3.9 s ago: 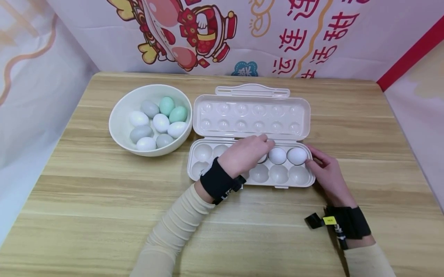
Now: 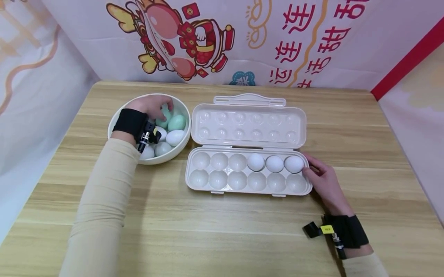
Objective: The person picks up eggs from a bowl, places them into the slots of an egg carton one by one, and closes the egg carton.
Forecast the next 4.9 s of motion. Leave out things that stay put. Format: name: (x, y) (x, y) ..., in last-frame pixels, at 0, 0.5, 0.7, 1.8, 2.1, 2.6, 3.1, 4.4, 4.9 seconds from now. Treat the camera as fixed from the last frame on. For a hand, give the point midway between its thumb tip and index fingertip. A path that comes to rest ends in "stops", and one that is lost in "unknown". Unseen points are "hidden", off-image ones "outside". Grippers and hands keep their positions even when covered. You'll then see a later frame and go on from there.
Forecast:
mint green egg: (164, 115) (163, 115) (162, 113) (184, 110) (192, 115) (200, 122) (208, 131) (230, 149) (240, 154)
left hand: (166, 116) (165, 116) (164, 114) (185, 112) (193, 116) (201, 123) (207, 132) (227, 151) (237, 154)

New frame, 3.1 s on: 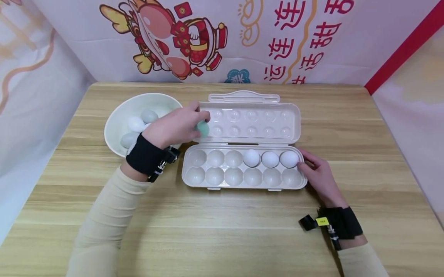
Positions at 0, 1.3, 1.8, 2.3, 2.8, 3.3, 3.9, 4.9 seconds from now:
mint green egg: (202, 128) (224, 145) (234, 150) (235, 156) stops
left hand: (202, 130) (222, 147) (232, 151) (234, 156) (235, 156) (233, 154) (226, 144) (195, 127)

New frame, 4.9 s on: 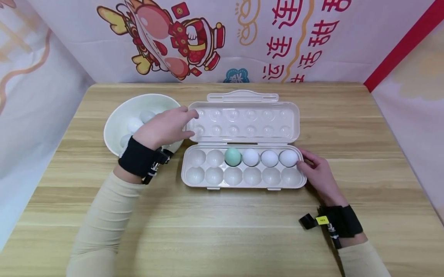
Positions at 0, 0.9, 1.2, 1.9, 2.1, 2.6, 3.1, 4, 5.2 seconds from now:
left hand: (193, 127) (171, 109) (171, 110) (173, 117) (172, 120) (173, 120) (169, 121) (171, 118) (178, 119)

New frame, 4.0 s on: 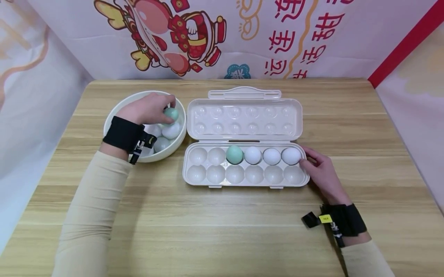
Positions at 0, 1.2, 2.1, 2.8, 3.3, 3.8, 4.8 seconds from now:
mint green egg: (169, 115) (178, 116) (194, 124) (211, 139) (215, 146) (217, 152) (216, 155)
left hand: (171, 115) (179, 117) (196, 124) (212, 141) (215, 148) (215, 151) (215, 154)

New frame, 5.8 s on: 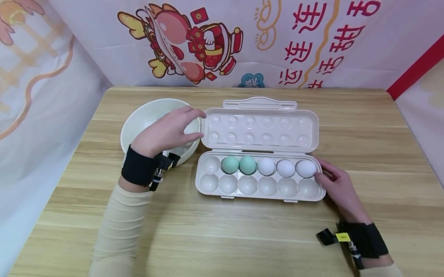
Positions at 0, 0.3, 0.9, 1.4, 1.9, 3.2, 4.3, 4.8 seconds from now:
white egg: (185, 137) (185, 137) (185, 137) (185, 137) (186, 136) (185, 128) (195, 137) (204, 146)
left hand: (201, 128) (196, 125) (185, 130) (183, 135) (183, 137) (184, 131) (195, 139) (203, 148)

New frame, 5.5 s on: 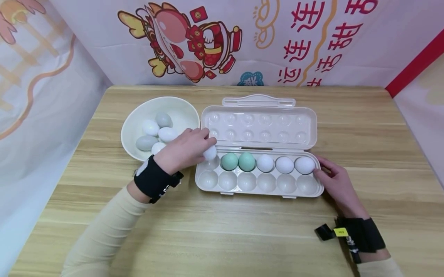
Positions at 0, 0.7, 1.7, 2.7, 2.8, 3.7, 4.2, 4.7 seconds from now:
left hand: (205, 153) (210, 159) (209, 161) (211, 159) (212, 156) (203, 138) (189, 131) (179, 132)

